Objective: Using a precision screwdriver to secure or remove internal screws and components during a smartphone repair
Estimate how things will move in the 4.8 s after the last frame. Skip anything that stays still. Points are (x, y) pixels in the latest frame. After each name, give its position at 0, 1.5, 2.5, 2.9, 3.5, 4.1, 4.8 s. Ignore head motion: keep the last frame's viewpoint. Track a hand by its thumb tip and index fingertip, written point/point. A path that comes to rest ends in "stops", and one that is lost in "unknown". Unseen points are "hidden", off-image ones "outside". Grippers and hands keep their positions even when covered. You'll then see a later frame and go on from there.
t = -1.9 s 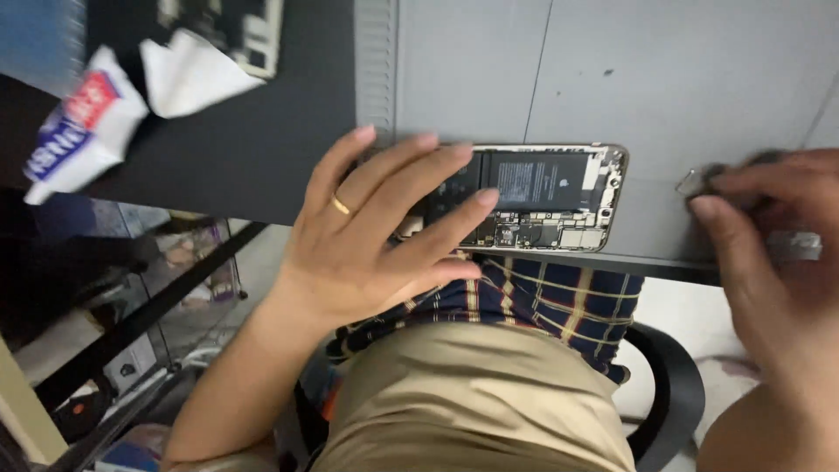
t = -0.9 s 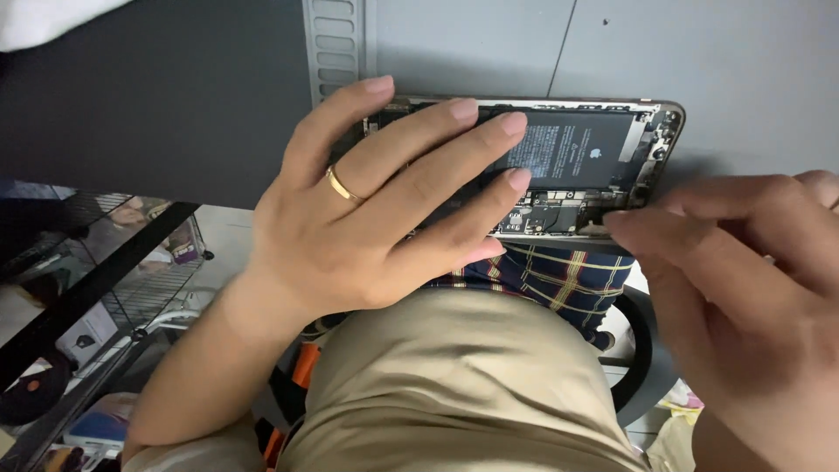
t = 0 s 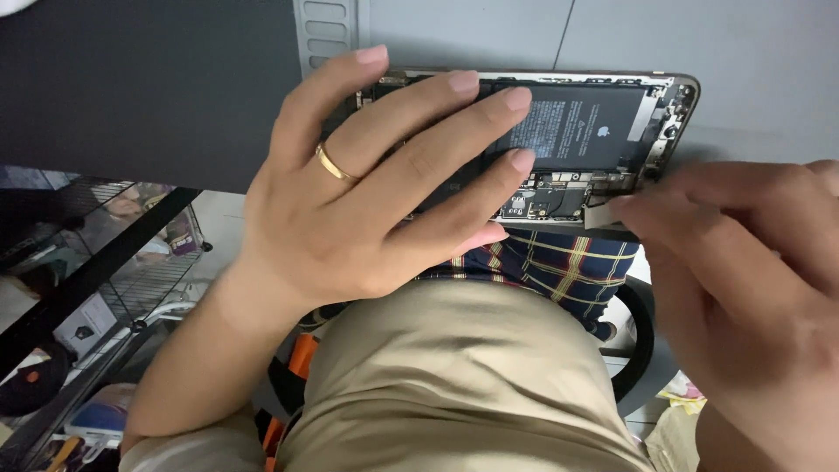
small silver metal cover plate: (602, 214) (603, 211) (603, 207) (609, 203) (633, 200) stops
left hand: (524, 194)/(520, 159) (525, 186)/(520, 156) (531, 193)/(526, 157) (558, 201)/(562, 160) (595, 296)/(691, 248) (545, 317)/(607, 316) (619, 311)/(609, 317)
right hand: (680, 175)/(624, 210) (659, 196)/(635, 201) (650, 188)/(638, 198) (622, 226)/(632, 202) (728, 327)/(737, 283) outside (663, 297)/(649, 313)

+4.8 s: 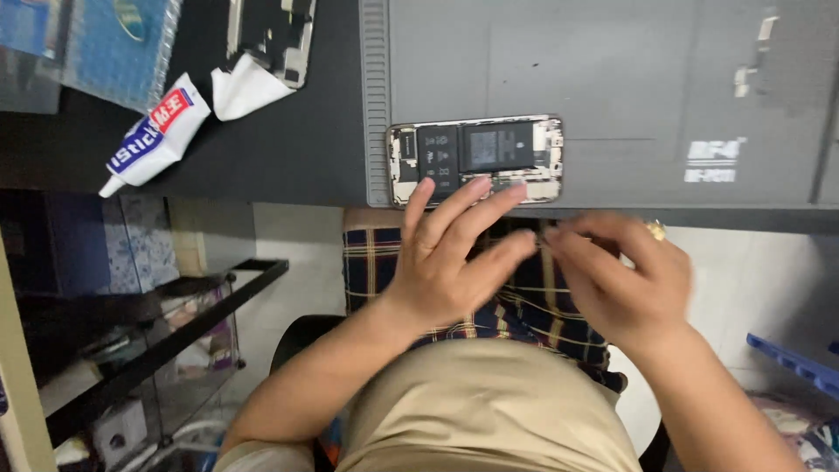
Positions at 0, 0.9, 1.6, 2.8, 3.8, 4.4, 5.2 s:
left hand: (533, 235)/(529, 240) (505, 194)/(503, 165) (505, 172)/(507, 159) (505, 165)/(508, 163) (511, 165)/(512, 160) (489, 147)/(504, 168) (490, 146)/(509, 168)
right hand: (564, 233)/(557, 241) (585, 185)/(586, 189) (559, 183)/(551, 188) (566, 184)/(544, 190) (562, 188)/(549, 184) (556, 188)/(555, 179) (577, 173)/(556, 179)

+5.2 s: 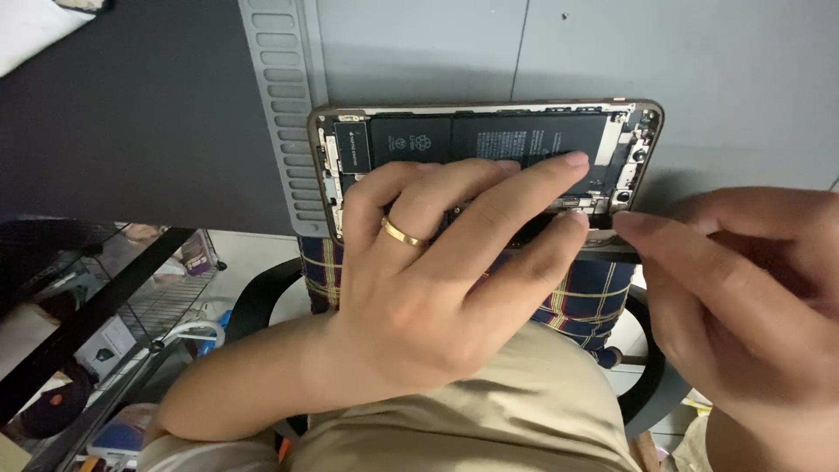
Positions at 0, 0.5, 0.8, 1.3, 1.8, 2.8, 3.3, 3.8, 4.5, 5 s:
small silver metal cover plate: (602, 236) (605, 237) (599, 240) (591, 241) (592, 239) (589, 247) (601, 248) (615, 250) stops
left hand: (535, 200)/(562, 236) (573, 237)/(572, 220) (570, 223)/(569, 213) (577, 222)/(573, 209) (578, 243)/(573, 221) (574, 260)/(582, 229) (571, 281)/(621, 246) (549, 278)/(630, 267) (549, 270)/(622, 263) (567, 278)/(623, 266)
right hand: (671, 206)/(632, 218) (654, 227)/(643, 233) (639, 239)/(631, 233) (631, 251)/(628, 233) (613, 246)/(617, 230) (627, 345)/(600, 246) (636, 291)/(629, 258) outside outside outside

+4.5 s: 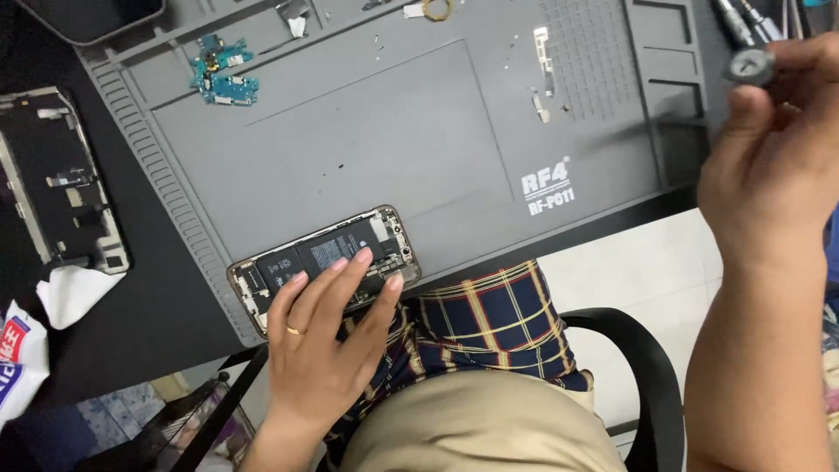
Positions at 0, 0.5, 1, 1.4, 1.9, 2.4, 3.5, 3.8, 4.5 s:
gray precision screwdriver: (747, 72) (748, 52) (584, 109) (454, 154) (436, 301) (331, 342) (417, 378) (442, 370) (484, 159)
left hand: (375, 305)/(397, 282) (372, 304)/(395, 283) (379, 301)/(387, 279) (377, 300)/(374, 275) (362, 301)/(377, 279) (387, 302)/(386, 274) (395, 308)/(394, 275) (373, 328)/(395, 274) (344, 308)/(370, 278)
right hand: (749, 85)/(774, 55) (744, 83)/(770, 32) unknown

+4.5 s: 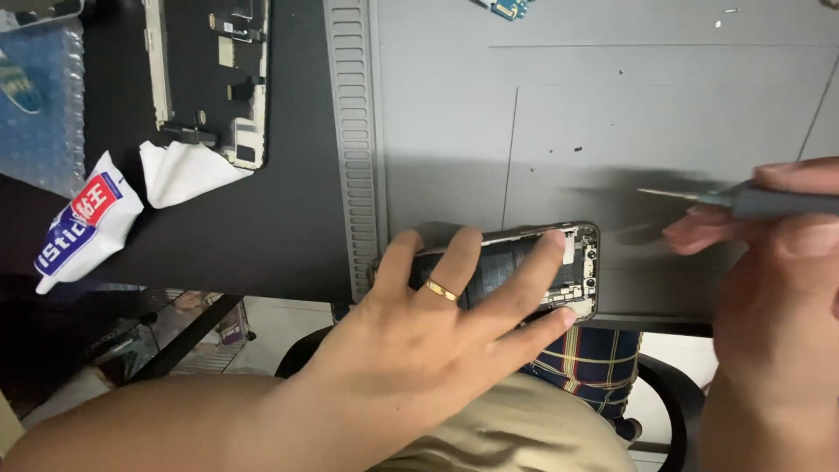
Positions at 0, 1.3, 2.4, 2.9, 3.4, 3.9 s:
gray precision screwdriver: (767, 202) (826, 216) (674, 383) (684, 215) (649, 204) (693, 218)
left hand: (516, 321)/(565, 298) (451, 275)/(562, 273) (529, 308)/(554, 285) (553, 307)/(548, 290) (557, 338)/(544, 287) (561, 338)/(545, 285)
right hand: (810, 227)/(764, 174) outside/(835, 196) (635, 390)/(637, 329) (676, 223)/(673, 186) (625, 205)/(634, 180) (713, 241)/(702, 204)

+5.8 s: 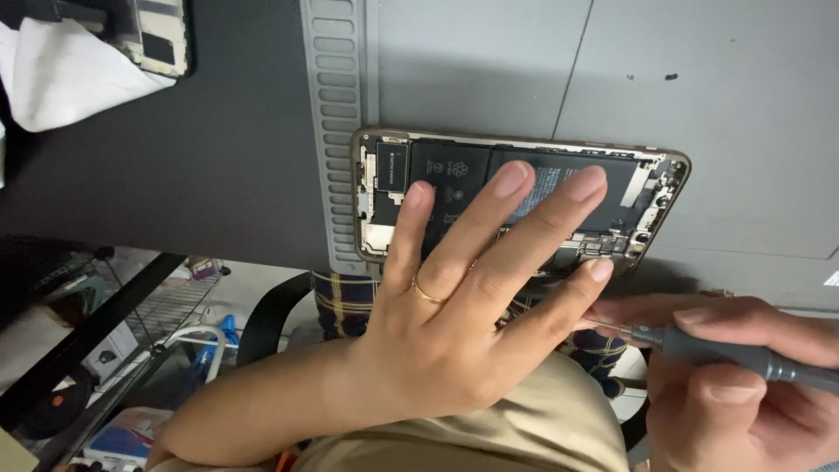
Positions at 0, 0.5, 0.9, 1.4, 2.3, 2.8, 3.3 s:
gray precision screwdriver: (732, 355) (765, 347) (751, 342) (744, 350) (755, 344) (747, 374) (708, 310)
tiny screw: hidden (637, 268) (625, 256) (626, 254) hidden hidden hidden
left hand: (600, 283)/(614, 250) (602, 324)/(612, 251) (600, 320)/(607, 251) (595, 313)/(607, 250) (580, 282)/(582, 259) (601, 288)/(619, 278) (593, 275)/(590, 264)
right hand: (733, 386)/(702, 322) (782, 323)/(716, 302) (732, 304)/(732, 297) (713, 319)/(712, 294) (679, 342)/(692, 300) outside/(702, 334) (691, 327)/(756, 329)

